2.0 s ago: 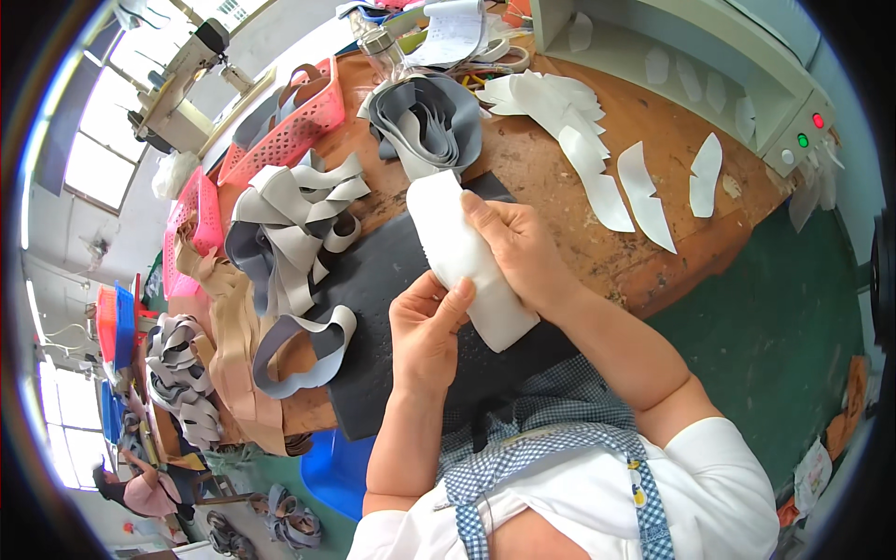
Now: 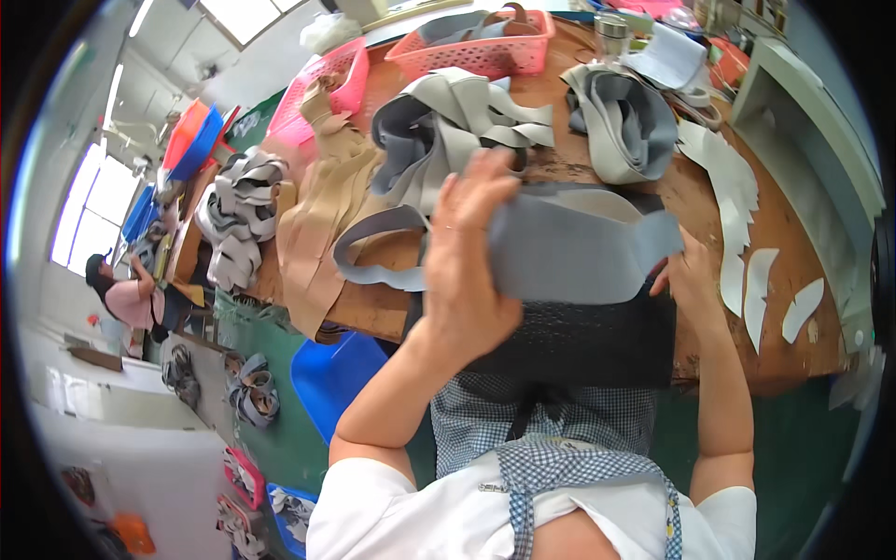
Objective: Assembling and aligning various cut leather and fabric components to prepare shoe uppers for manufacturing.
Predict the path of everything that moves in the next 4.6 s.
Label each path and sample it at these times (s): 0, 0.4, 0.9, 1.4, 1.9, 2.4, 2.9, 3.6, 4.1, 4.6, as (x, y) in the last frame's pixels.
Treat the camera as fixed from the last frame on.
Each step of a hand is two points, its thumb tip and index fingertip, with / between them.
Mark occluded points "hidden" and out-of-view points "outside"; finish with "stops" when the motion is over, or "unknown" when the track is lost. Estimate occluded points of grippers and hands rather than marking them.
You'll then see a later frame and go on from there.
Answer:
grey leather shoe upper loop: (577, 255) (582, 234) (555, 251) (555, 251) (555, 251) (555, 251) (555, 251) (555, 251) (549, 256) (617, 290)
tan lining strip: hidden hidden (322, 281) (217, 329) (667, 349) (666, 345) (691, 327) (672, 327) (685, 382) (602, 293)
left hand: (505, 259)/(514, 187) (530, 336)/(556, 291) (296, 241)/(293, 236) (196, 304)/(202, 301) (664, 362)/(640, 372) (667, 333)/(659, 322) (610, 325)/(610, 305) (643, 326)/(639, 342) (532, 311)/(536, 284) (582, 336)/(589, 318)
right hand: (670, 240)/(651, 224) (621, 186)/(603, 160) (659, 220)/(646, 199) (521, 402)/(506, 379) (669, 397)/(651, 372) (713, 342)/(673, 349) (716, 354)/(702, 325) (654, 354)/(657, 338) (699, 427)/(680, 393) (629, 327)/(616, 311)

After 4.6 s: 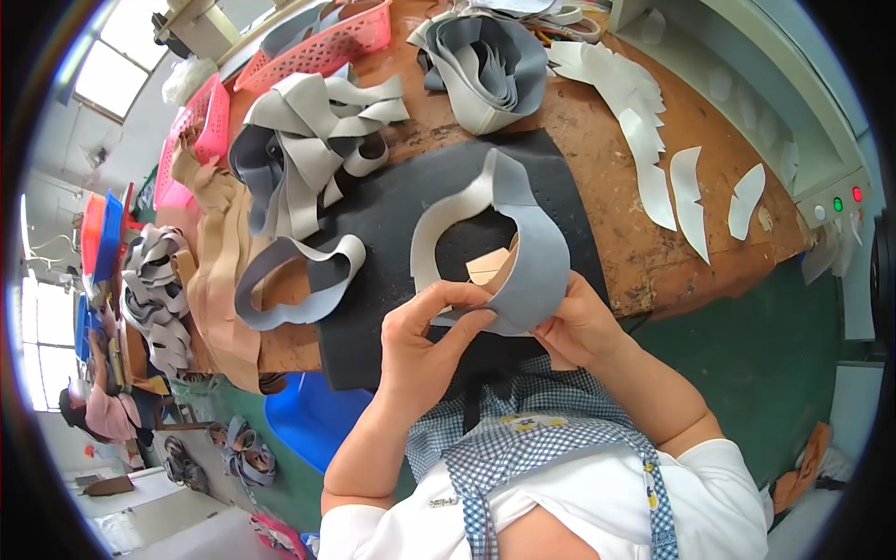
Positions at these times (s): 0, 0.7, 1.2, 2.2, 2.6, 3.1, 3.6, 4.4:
grey leather shoe upper loop: (515, 252) (520, 258) (519, 259) (506, 264) (511, 253) (498, 260) (520, 263) (510, 257)
tan lining strip: (493, 266) (502, 261) (504, 261) (513, 342) (502, 328) (468, 318) (483, 288) (481, 237)
left hand: (486, 320)/(485, 299) (496, 307)/(490, 280) (494, 309)/(490, 283) (480, 322)/(472, 310) (471, 322)/(464, 309) (490, 287)/(494, 274) (470, 263)/(482, 287) (492, 331)/(489, 309)
right hand: (538, 292)/(517, 277) (539, 297)/(518, 278) (538, 300)/(519, 281) (550, 304)/(516, 254) (549, 257)/(516, 235) (528, 293)/(504, 274) (532, 322)/(520, 300) (521, 283)/(511, 259)

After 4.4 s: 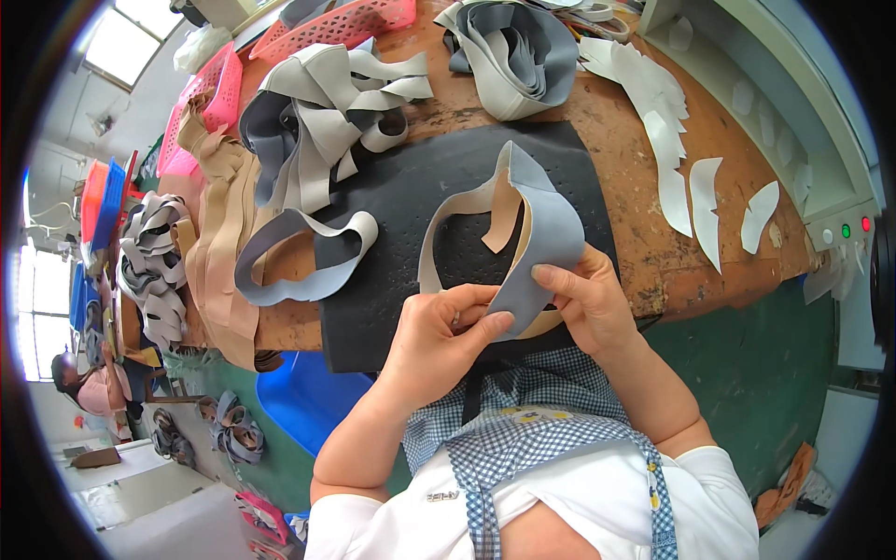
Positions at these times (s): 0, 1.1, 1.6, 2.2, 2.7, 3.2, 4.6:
grey leather shoe upper loop: (529, 245) (522, 262) (513, 266) (516, 269) (517, 281) (525, 277) (492, 247)
tan lining strip: (504, 221) (502, 228) (492, 233) (500, 236) (503, 243) (524, 243) (551, 210)
left hand: (507, 319)/(505, 297) (504, 321)/(502, 309) (503, 309)/(499, 299) (511, 307)/(510, 294) (519, 300)/(518, 297) (522, 327)/(516, 318) (472, 276)/(496, 252)
right hand: (542, 272)/(534, 246) (546, 258)/(535, 237) (524, 280)/(517, 244) (537, 261)/(541, 242) (539, 252)/(541, 234) (533, 226)/(545, 200) (536, 315)/(542, 292)

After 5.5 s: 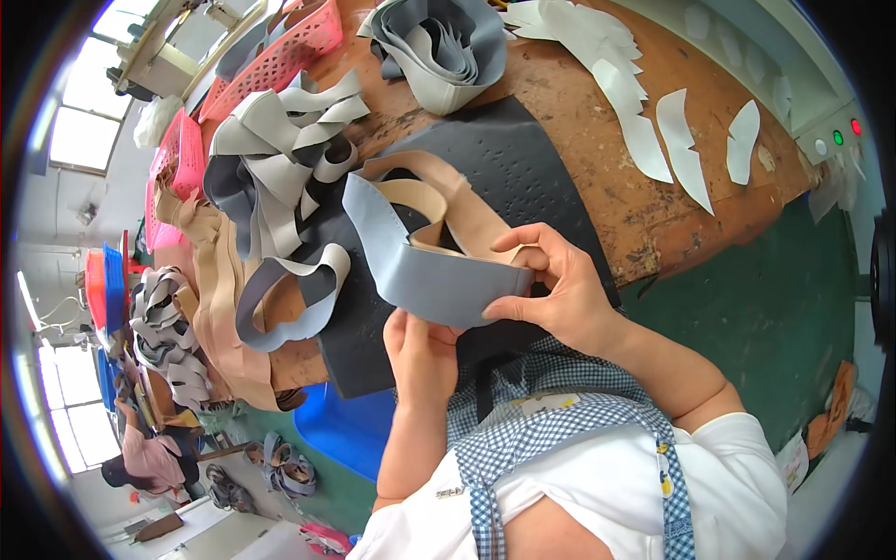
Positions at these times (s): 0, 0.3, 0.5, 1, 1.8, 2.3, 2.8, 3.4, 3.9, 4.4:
grey leather shoe upper loop: (437, 266) (422, 267) (422, 266) (430, 262) (438, 268) (447, 268) (450, 270) (379, 95) (450, 270) (436, 275)
tan lining strip: (462, 213) (465, 226) (464, 227) (469, 229) (467, 233) (469, 226) (466, 220) (457, 272) (452, 308) (455, 294)
left hand: (426, 305)/(443, 278) (439, 308)/(425, 277) (448, 308)/(430, 281) (445, 302)/(439, 286) (445, 293)/(437, 279) (442, 287)/(439, 284) (446, 286)/(442, 285) (410, 203)/(409, 168) (508, 321)/(503, 298) (467, 316)/(455, 307)
right hand: (489, 321)/(495, 254) (487, 328)/(491, 305) (486, 324)/(491, 311) (492, 318)/(506, 312) (488, 318)/(490, 313) (482, 311)/(484, 308) (478, 302)/(480, 303) (451, 306)/(443, 297) (541, 318)/(529, 298) (507, 307)/(492, 285)

